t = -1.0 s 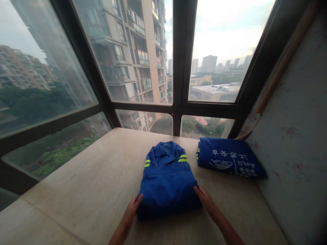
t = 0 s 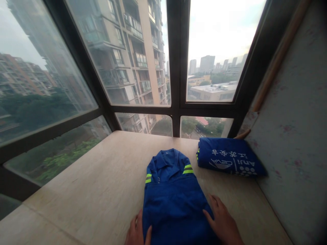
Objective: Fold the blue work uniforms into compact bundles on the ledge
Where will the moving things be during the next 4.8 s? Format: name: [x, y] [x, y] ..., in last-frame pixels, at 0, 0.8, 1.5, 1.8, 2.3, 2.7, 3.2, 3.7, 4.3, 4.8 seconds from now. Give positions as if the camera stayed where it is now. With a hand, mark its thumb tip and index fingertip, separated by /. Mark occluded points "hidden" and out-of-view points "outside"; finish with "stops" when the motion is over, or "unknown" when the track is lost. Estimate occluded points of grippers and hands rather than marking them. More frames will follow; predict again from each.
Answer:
blue work jacket with neon stripes: [174, 201] [176, 207] [177, 211] [175, 199] [175, 207] [176, 208] [175, 206] [168, 196] [171, 195] [176, 207]
left hand: [147, 225]/[145, 209] [163, 229]/[166, 212] [159, 196]/[157, 189] [145, 216]/[150, 205] [145, 237]/[158, 236] [145, 236]/[159, 232] [146, 239]/[157, 232] [142, 206]/[144, 200] [146, 204]/[141, 203] unknown
right hand: [205, 208]/[205, 195] [195, 226]/[189, 209] [193, 186]/[193, 179] [211, 212]/[201, 205] [215, 234]/[202, 231] [212, 228]/[201, 227] [210, 231]/[198, 218] [194, 185]/[190, 185] [199, 192]/[202, 192] [208, 210]/[206, 207]

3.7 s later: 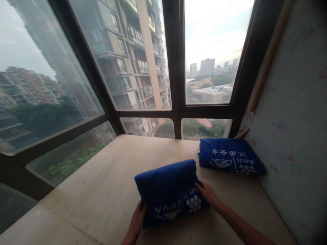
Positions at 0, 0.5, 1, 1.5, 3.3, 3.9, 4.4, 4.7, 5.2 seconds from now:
blue work jacket with neon stripes: [171, 194] [174, 194] [179, 205] [200, 180] [227, 149] stops
right hand: [194, 183]/[192, 184] [201, 190]/[203, 190] [209, 206]/[208, 204] [244, 185]/[240, 180] [210, 222]/[207, 222] stops

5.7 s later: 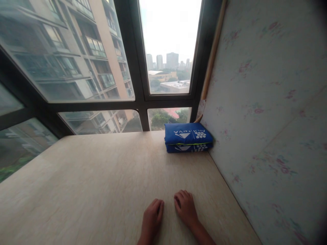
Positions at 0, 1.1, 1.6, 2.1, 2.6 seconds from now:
left hand: [163, 203]/[164, 207] [150, 190]/[150, 198] [152, 193]/[151, 200] [151, 194]/[151, 200] [152, 196]/[152, 202]
right hand: [177, 199]/[176, 200] [181, 187]/[180, 192] [184, 180]/[184, 186] [188, 130]/[193, 126] [188, 132]/[190, 132]

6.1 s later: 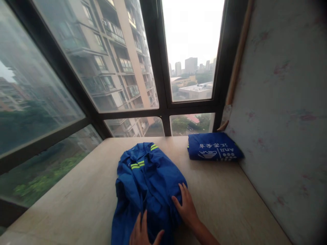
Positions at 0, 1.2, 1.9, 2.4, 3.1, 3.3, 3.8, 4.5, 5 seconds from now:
blue work jacket with neon stripes: [148, 191] [153, 196] [156, 198] [158, 199] [158, 198] [158, 197] [158, 196] [160, 197] [161, 198]
left hand: [155, 227]/[144, 212] [148, 218]/[148, 208] [161, 218]/[158, 209] [157, 213]/[160, 209] [140, 220]/[147, 213] [144, 219]/[150, 208] [160, 198]/[159, 193] [156, 197]/[161, 193] [152, 200]/[157, 197]
right hand: [174, 198]/[179, 186] [156, 225]/[151, 208] [167, 209]/[163, 203] [163, 208]/[160, 211] [182, 186]/[180, 186] [175, 190]/[170, 186] [165, 193]/[161, 191] [164, 193]/[161, 192] [168, 187]/[165, 184]

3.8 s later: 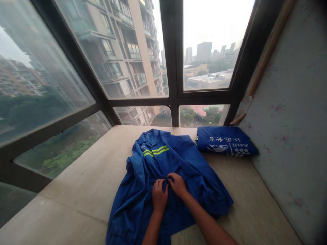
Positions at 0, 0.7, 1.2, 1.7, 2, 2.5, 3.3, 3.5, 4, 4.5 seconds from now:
left hand: [166, 184]/[166, 180] [163, 183]/[167, 179] [159, 185]/[163, 183] [155, 184]/[158, 176] [162, 174]/[162, 169] [164, 175]/[166, 172] [164, 177]/[166, 176] [160, 179]/[162, 178] [157, 178]/[159, 173] [162, 171]/[162, 165]
right hand: [171, 180]/[167, 178] [171, 180]/[167, 179] [175, 175]/[172, 172] [172, 174]/[166, 170] [168, 173]/[165, 172] [168, 174]/[165, 174] [169, 173]/[166, 174] [174, 169]/[171, 168] [178, 171]/[174, 163] [167, 170]/[165, 168]

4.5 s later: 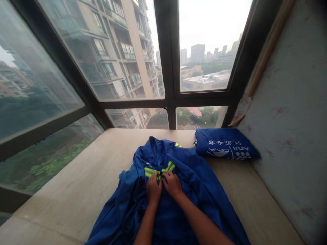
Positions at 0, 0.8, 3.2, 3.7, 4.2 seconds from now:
blue work jacket with neon stripes: [163, 194] [165, 197] hidden hidden [107, 179]
right hand: [165, 178]/[162, 176] [166, 179]/[163, 179] [186, 193]/[181, 183] [200, 201]/[191, 193] [199, 200]/[192, 194]

